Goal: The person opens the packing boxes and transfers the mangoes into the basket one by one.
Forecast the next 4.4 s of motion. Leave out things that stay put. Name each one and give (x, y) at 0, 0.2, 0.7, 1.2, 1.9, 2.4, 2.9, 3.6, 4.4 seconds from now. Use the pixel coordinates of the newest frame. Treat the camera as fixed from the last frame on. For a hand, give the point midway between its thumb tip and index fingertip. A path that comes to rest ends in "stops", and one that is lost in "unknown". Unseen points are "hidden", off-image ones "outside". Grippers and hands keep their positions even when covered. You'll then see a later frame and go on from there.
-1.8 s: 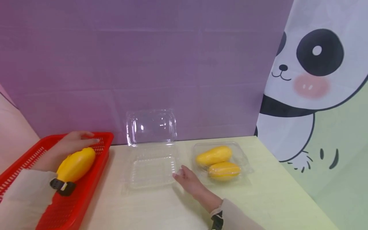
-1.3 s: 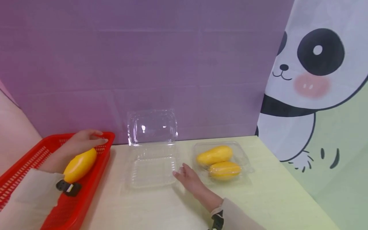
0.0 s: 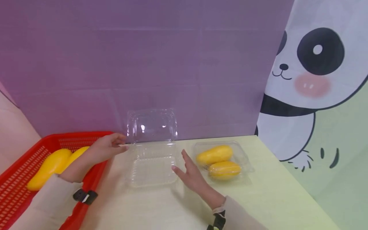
left hand: (130, 144) (132, 144) (139, 149) (148, 150) (170, 157) (184, 156) (195, 163) (203, 166) (208, 167)
right hand: (180, 158) (183, 153) (198, 152) (218, 154) (246, 152) (254, 156) (252, 158) (249, 163) (247, 167)

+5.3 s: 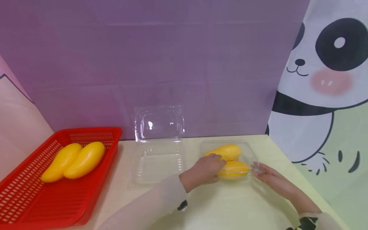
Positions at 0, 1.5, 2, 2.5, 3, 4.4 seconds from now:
left hand: (221, 171) (226, 168) (226, 168) (226, 167) (226, 167) (249, 167)

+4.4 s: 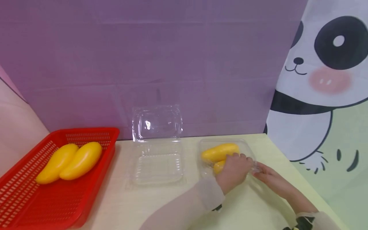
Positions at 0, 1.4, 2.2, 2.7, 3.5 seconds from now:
clear plastic clamshell box: (228, 160) (228, 160) (228, 158) (227, 156) (227, 151)
left hand: (247, 167) (243, 167) (235, 157) (231, 146) (222, 123)

